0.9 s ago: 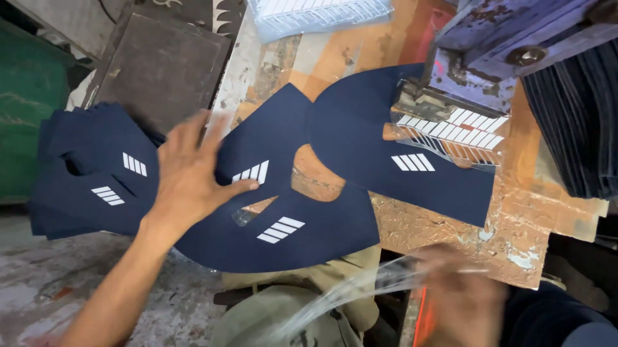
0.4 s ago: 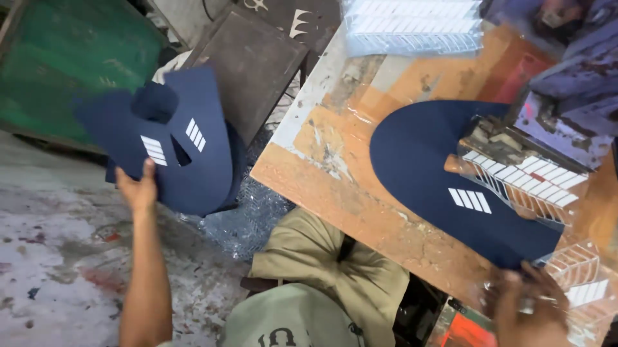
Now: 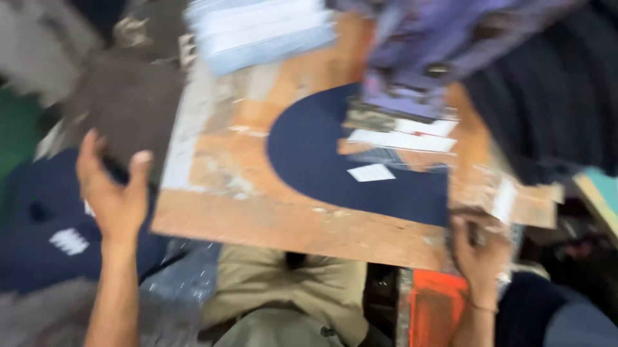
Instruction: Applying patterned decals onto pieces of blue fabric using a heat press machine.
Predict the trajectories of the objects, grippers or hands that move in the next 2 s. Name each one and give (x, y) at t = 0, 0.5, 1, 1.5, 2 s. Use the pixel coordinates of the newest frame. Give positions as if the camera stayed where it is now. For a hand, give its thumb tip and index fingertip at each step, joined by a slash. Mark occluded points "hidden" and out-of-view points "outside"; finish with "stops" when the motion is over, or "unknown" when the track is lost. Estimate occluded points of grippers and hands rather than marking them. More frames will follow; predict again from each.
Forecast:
navy fabric shoe upper: (343, 159) (363, 154) (255, 138) (230, 144) (227, 109)
navy fabric shoe upper: hidden outside outside outside (395, 188)
mostly used clear decal sheet: (492, 204) (533, 210) (593, 212) stops
clear sheet with two rows of white decals: (404, 145) (438, 120) (263, 131) (246, 146) (233, 140)
left hand: (144, 159)/(93, 138) (369, 115)/(347, 59) (232, 140)/(230, 111) (243, 145)/(230, 97) (361, 182)/(347, 109)
right hand: (459, 219)/(465, 216) (471, 210)/(474, 207) outside outside (424, 213)/(449, 175)

